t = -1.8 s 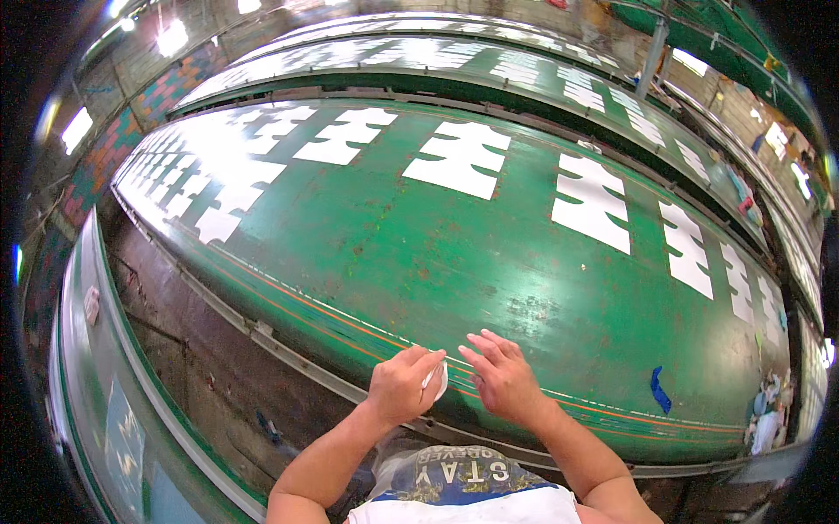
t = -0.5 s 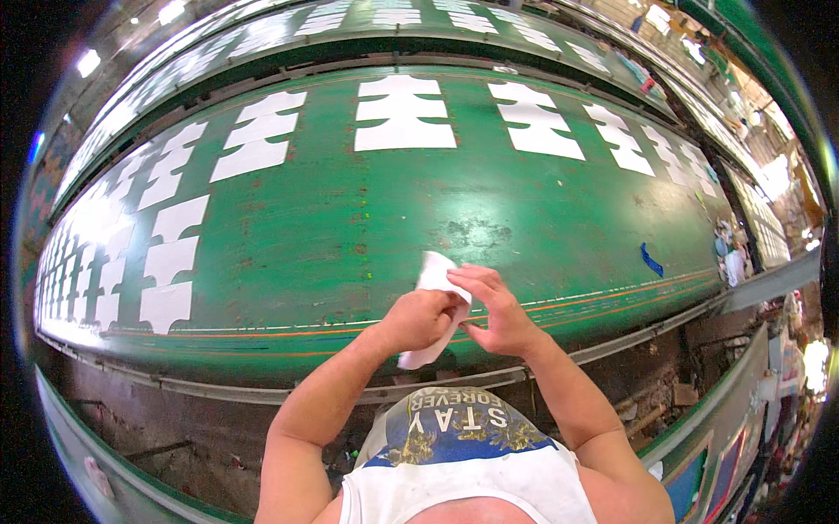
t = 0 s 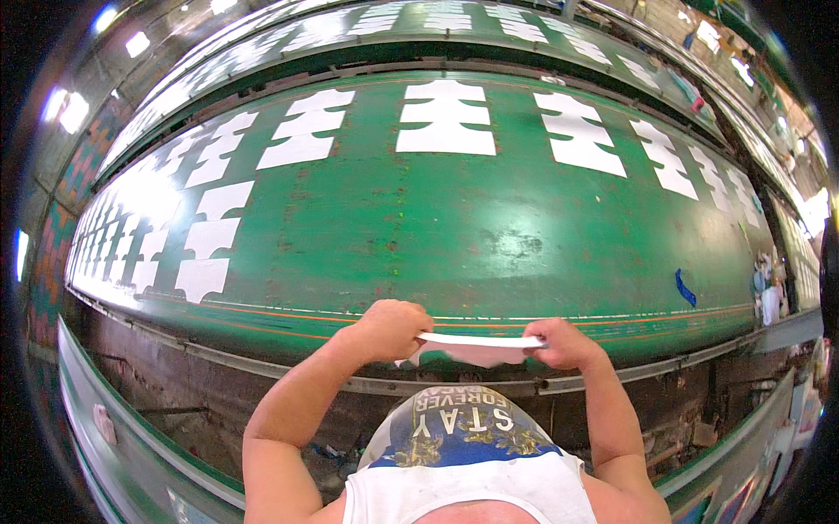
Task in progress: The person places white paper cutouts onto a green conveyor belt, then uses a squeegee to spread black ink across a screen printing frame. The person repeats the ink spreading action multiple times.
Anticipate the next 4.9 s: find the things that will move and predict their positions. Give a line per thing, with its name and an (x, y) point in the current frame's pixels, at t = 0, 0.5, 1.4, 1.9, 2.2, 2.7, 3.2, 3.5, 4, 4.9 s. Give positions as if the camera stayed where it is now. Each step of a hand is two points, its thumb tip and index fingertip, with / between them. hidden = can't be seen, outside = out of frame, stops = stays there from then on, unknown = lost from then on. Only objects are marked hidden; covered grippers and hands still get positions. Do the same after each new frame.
stack of white cutouts: (477, 348) (522, 319) (505, 314) stops
white cutout: hidden hidden hidden hidden (523, 322) (453, 337) (310, 324) (309, 286) (315, 277) (319, 273)
left hand: (420, 341)/(425, 331) (478, 315)/(491, 288) (490, 339)/(492, 304) unknown
right hand: (528, 354)/(526, 343) (584, 319)/(586, 307) (559, 304)/(560, 302) (556, 301)/(558, 300) (551, 314)/(553, 312) (518, 354)/(506, 338) (385, 320)/(386, 316) (382, 273)/(385, 268) (390, 271)/(399, 265) (422, 280)/(427, 273)

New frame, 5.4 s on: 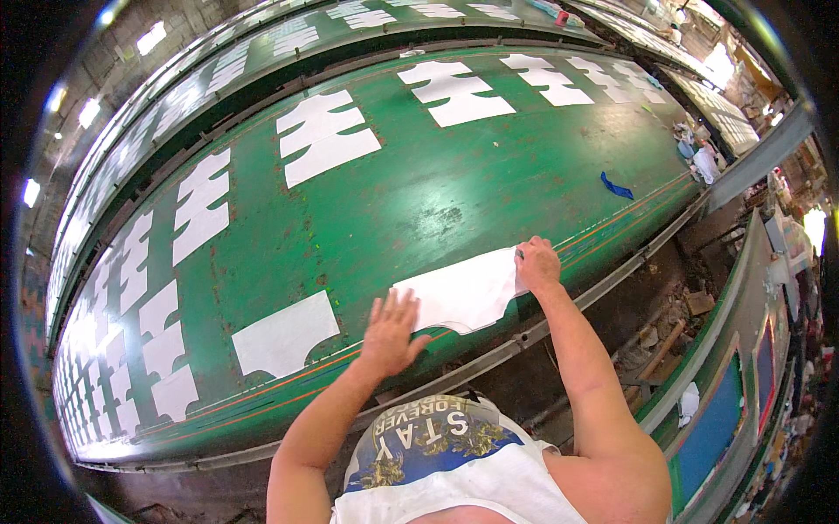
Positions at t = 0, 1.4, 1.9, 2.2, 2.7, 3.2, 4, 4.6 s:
white cutout: hidden (306, 336) (273, 288) (274, 286) (258, 288) (265, 287) stops
left hand: (425, 338)/(413, 299) (244, 341)/(247, 344) (227, 300)/(224, 301) (230, 299)/(226, 299) (318, 293)/(290, 263) (333, 273)/(312, 247) (466, 321)/(463, 292) (466, 314)/(453, 287)
right hand: (515, 258)/(521, 251) (360, 294)/(349, 288) (322, 262)/(313, 248) (325, 259)/(316, 246) (316, 268)/(304, 254) (461, 265)/(454, 246) (516, 252)/(517, 251) (511, 256)/(518, 254)

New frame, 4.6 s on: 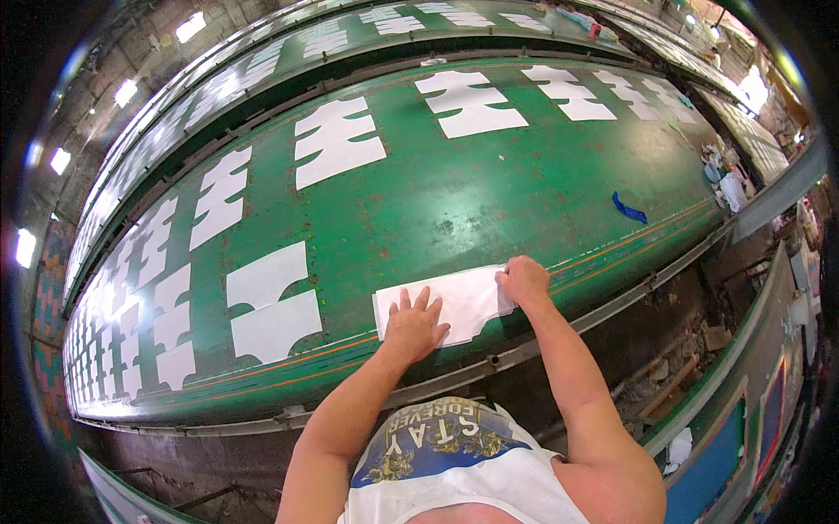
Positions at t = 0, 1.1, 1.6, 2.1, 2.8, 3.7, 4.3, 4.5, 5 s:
white cutout: hidden (302, 301) (259, 250) (265, 238) stops
left hand: (447, 328)/(438, 300) (265, 307)/(265, 309) (233, 256)/(231, 258) (234, 244)/(232, 246) (327, 225)/(306, 206) (408, 318)/(400, 294) (402, 308)/(393, 289) stops
right hand: (503, 274)/(512, 273) (372, 269)/(364, 264) (305, 227)/(303, 220) (318, 218)/(314, 205) (315, 242)/(308, 224) (493, 280)/(492, 272) (502, 279)/(503, 274) (505, 280)/(506, 276) (497, 290)/(498, 282)

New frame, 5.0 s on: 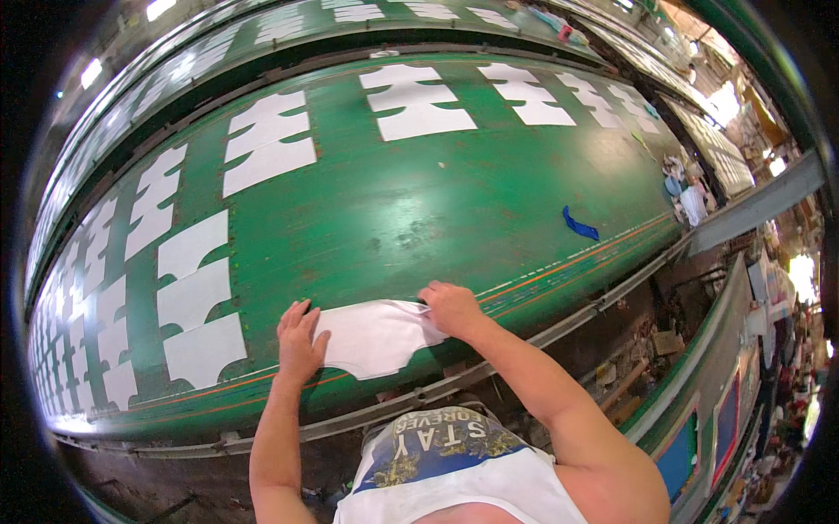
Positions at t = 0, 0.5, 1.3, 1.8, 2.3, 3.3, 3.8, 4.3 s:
stack of white cutouts: (374, 337) (441, 335) (513, 290) stops
white cutout: hidden hidden hidden hidden hidden (385, 307) (376, 295) (376, 292)
left hand: (324, 335)/(316, 312) (388, 317)/(390, 300) (369, 270)/(366, 268) (553, 339)/(567, 328) (487, 291)/(489, 280) (310, 309)/(306, 312) (305, 294)/(301, 295) (305, 293)/(300, 294)
right hand: (428, 313)/(429, 304) (477, 312)/(475, 304) (568, 262)/(571, 251) (556, 250)/(553, 241) (560, 254)/(562, 252) (442, 271)/(440, 265) (435, 259)/(437, 255) (433, 248)/(438, 245)

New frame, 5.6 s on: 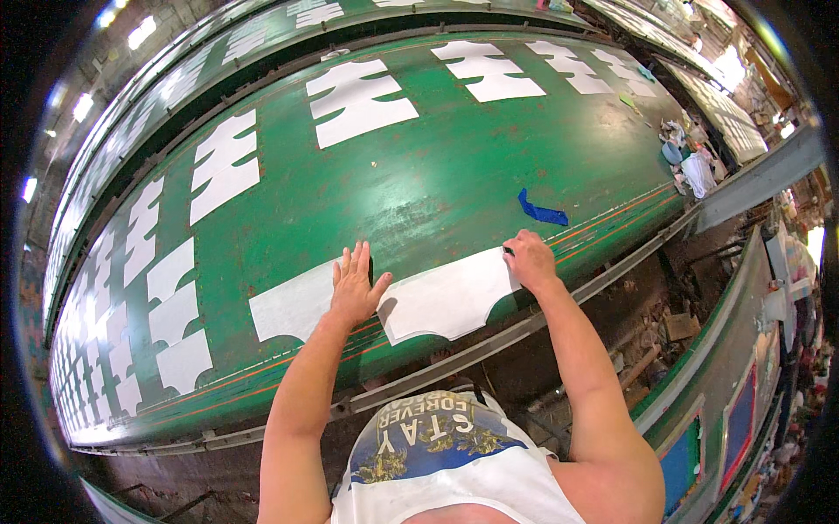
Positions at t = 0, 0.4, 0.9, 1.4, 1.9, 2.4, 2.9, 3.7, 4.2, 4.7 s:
white cutout: (299, 307) (299, 307) (299, 307) (299, 307) (299, 307) (299, 307) (299, 307) (309, 302) (305, 340) (317, 309)
white cutout: hidden hidden hidden (462, 295) (302, 267) (300, 247) stops
left hand: (392, 278)/(366, 245) (428, 316)/(419, 284) (413, 322)/(404, 304) (408, 309)/(410, 301) (255, 270)/(253, 274) (250, 251)/(246, 253) (307, 259)/(278, 234) (277, 267)/(253, 246) (268, 325)/(269, 311) (261, 315)/(258, 317)
right hand: (507, 257)/(509, 250) (502, 250)/(506, 246) (501, 250)/(503, 247) (513, 241)/(512, 236) (365, 230)/(360, 225) (358, 211)/(353, 203) (351, 208)/(345, 197) (364, 261)/(370, 253) (360, 356)/(357, 349) (379, 268)/(376, 265)

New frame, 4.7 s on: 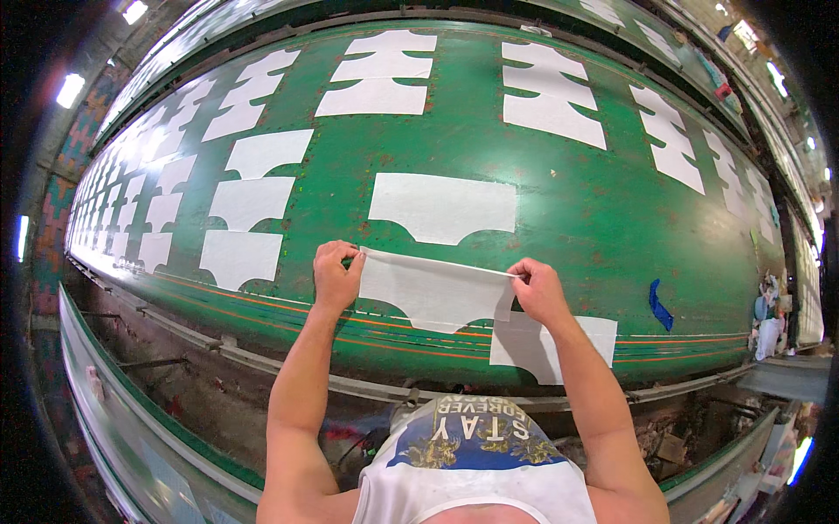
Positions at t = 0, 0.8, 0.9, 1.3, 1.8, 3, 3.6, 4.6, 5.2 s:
stack of white cutouts: (548, 347) (548, 347) (548, 347) (563, 347) (598, 351) (452, 146) stops
left hand: (360, 256)/(356, 256) (422, 283)/(397, 238) (457, 298)/(437, 248) (527, 311)/(527, 261) (519, 336)/(522, 329) (384, 134)/(379, 135) (527, 185)/(511, 146) (371, 277)/(343, 242) (211, 392)/(194, 385)
right hand: (513, 281)/(510, 274) (576, 287)/(584, 278) (604, 314)/(612, 308) (601, 347)/(607, 352) (641, 340)/(647, 339) (514, 162)/(513, 145) (536, 174)/(542, 158) (573, 262)/(583, 244) (489, 233)/(491, 208)

